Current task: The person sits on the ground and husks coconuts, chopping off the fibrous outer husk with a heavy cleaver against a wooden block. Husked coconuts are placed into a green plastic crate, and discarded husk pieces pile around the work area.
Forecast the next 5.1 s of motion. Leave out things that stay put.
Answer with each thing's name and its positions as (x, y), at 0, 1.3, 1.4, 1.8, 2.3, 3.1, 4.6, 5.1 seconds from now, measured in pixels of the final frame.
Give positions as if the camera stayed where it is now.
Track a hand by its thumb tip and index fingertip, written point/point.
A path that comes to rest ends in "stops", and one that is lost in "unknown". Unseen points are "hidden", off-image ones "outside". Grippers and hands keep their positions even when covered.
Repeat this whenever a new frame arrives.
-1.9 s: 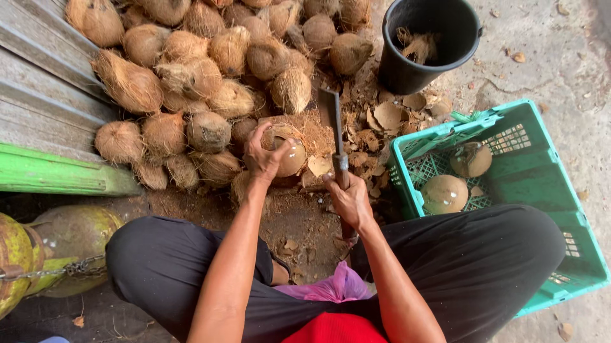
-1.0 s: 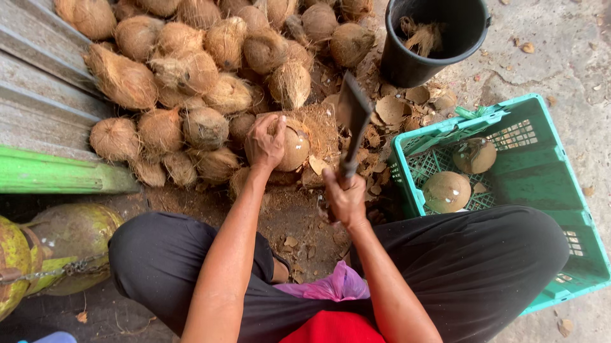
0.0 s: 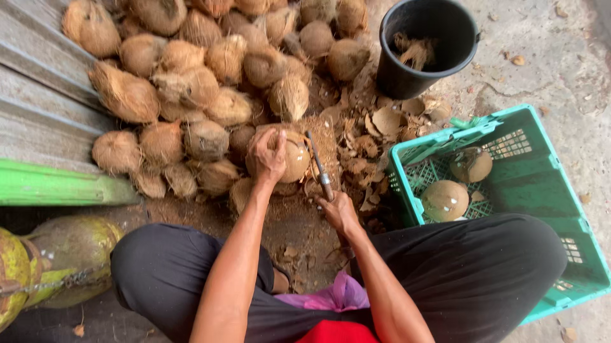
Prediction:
cleaver with wooden handle: (324, 176) (337, 166) (334, 170) (321, 176) (324, 186) (332, 166) (328, 168) (335, 178)
left hand: (282, 131)/(275, 128) (280, 134)/(270, 132) (283, 134)/(272, 133) (297, 140)/(269, 132) (293, 142)/(270, 128) (279, 135)/(273, 129) (286, 136)/(274, 132) (294, 139)/(286, 132)
right hand: (319, 196)/(330, 207) (319, 188)/(327, 200) (313, 191)/(319, 203) (306, 196)/(315, 206) (317, 206)/(324, 210) (321, 186)/(327, 198) (321, 197)/(326, 197) (328, 200)/(332, 205)

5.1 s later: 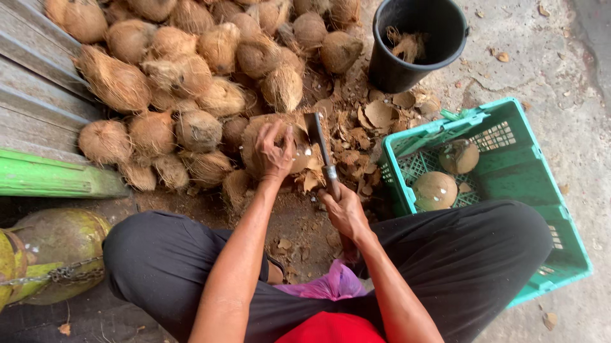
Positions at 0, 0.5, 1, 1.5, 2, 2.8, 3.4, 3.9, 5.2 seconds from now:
cleaver with wooden handle: (329, 170) (336, 163) (346, 154) (323, 169) (325, 168) (332, 162) (314, 173) (318, 168) (343, 155)
left hand: (288, 131)/(279, 124) (287, 130)/(280, 121) (286, 132)/(277, 123) (280, 134)/(274, 126) (274, 130)/(269, 125) (287, 135)/(263, 121) (272, 126)/(250, 130) (282, 127)/(255, 129) (285, 138)/(269, 125)
right hand: (322, 191)/(327, 196) (323, 187)/(330, 198) (329, 178)/(332, 191) (316, 186)/(323, 195) (315, 183)/(325, 195) (319, 181)/(328, 193) (310, 190)/(313, 197) (307, 188)/(314, 200) (329, 174)/(333, 177)

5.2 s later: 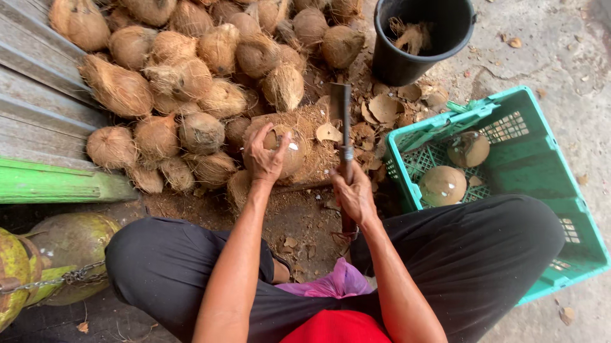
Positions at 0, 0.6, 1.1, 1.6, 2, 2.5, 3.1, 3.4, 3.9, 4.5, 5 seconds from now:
cleaver with wooden handle: (347, 152) (337, 160) (321, 165) (331, 161) (323, 169) (319, 171) (329, 168) (321, 171) (323, 172) (333, 164) (338, 161)
smooth brown coconut with white chips: (281, 152) (281, 148) (277, 152) (282, 151) (283, 154) (281, 151) (282, 151) (283, 153) (282, 150) (291, 143) (293, 144)
left hand: (288, 137)/(272, 124) (277, 124)/(269, 127) (274, 127)/(269, 128) (274, 128)/(270, 130) (275, 139)/(263, 135) (292, 138)/(266, 126) (279, 130)/(273, 126) (279, 132)/(277, 128) (274, 128)/(251, 134) (291, 122)/(282, 120) (294, 122)/(281, 118)
right hand: (333, 172)/(337, 175) (323, 178)/(332, 189) (309, 188)/(319, 199) (319, 182)/(326, 192) (312, 186)/(322, 196) (309, 190)/(321, 200) (319, 185)/(327, 197) (321, 189)/(322, 200) (314, 189)/(322, 200) (324, 183)/(325, 188) (326, 179)/(333, 192)

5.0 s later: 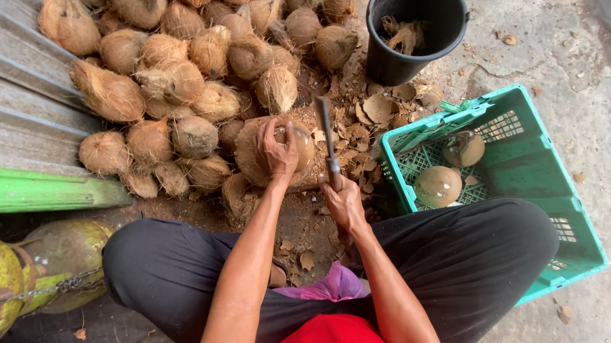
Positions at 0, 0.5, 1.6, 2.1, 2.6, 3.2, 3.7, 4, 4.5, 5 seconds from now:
cleaver with wooden handle: (333, 163) (319, 162) (324, 166) (319, 174) (319, 170) (325, 166) (315, 174) (344, 156) (343, 157) (315, 168)
smooth brown coconut with white chips: (287, 146) (285, 146) (281, 147) (275, 150) (276, 147) (277, 149) (273, 144) (276, 147) (274, 145) (270, 145)
left hand: (288, 125)/(275, 120) (274, 128)/(273, 124) (273, 120)/(269, 123) (266, 127)/(254, 123) (274, 125)/(259, 121) (271, 129)/(259, 127) (273, 126)/(256, 119) (273, 129)/(260, 125) (267, 129)/(259, 125) (283, 136)/(252, 115)
right hand: (321, 181)/(328, 194) (314, 185)/(323, 193) (314, 188)/(319, 197) (310, 190)/(317, 197) (307, 190)/(322, 204) (316, 188)/(323, 197) (305, 191)/(314, 195) (325, 175)/(331, 194) (321, 177)/(325, 191) (305, 186)/(312, 192)

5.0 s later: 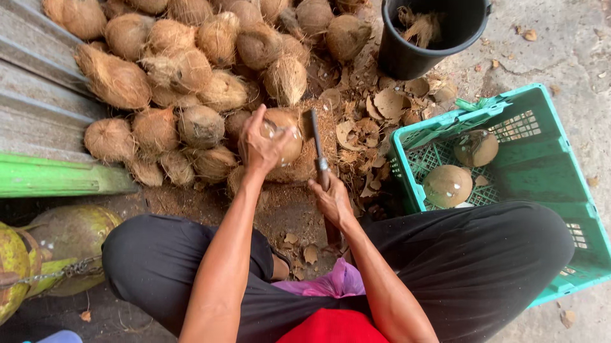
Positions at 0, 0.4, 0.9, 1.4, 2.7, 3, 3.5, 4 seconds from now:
cleaver with wooden handle: (322, 162) (319, 164) (320, 168) (320, 166) (312, 165) (309, 167) (329, 154) (314, 164)
left hand: (290, 129)/(259, 105) (283, 129)/(254, 120) (285, 126)/(253, 119) (287, 127)/(254, 119) (269, 118)/(251, 117) (267, 118)/(249, 119) (276, 129)/(254, 114) (269, 120)/(251, 121)
right hand: (310, 180)/(318, 187) (309, 179)/(318, 186) (310, 182)/(316, 190) (311, 184)/(315, 193) (304, 182)/(306, 192) (297, 185)/(300, 194) (312, 169)/(320, 181) (302, 177)/(314, 191)

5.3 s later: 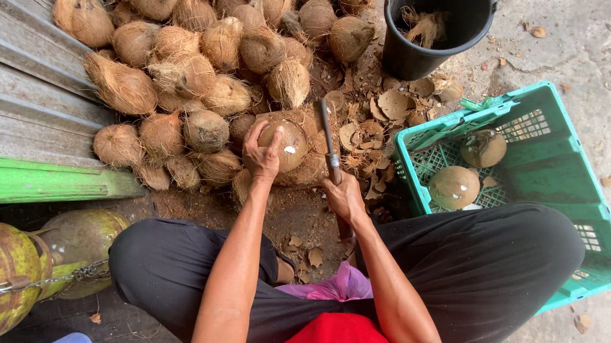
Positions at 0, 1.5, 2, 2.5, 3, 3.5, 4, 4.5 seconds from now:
cleaver with wooden handle: (332, 158) (321, 173) (314, 178) (321, 169) (340, 161) (329, 170) (324, 175) (336, 167)
left hand: (279, 131)/(266, 121) (282, 139)/(271, 123) (264, 128)/(267, 124) (270, 123)/(271, 122) (265, 126)/(266, 124) (285, 130)/(264, 132) (282, 128)/(263, 132) (278, 126)/(264, 119)
right hand: (324, 177)/(329, 188) (311, 190)/(325, 200) (318, 191)/(325, 198) (323, 183)/(331, 197) (329, 177)/(337, 191) (318, 183)/(328, 199) (314, 184)/(327, 200) (329, 189)/(337, 196)

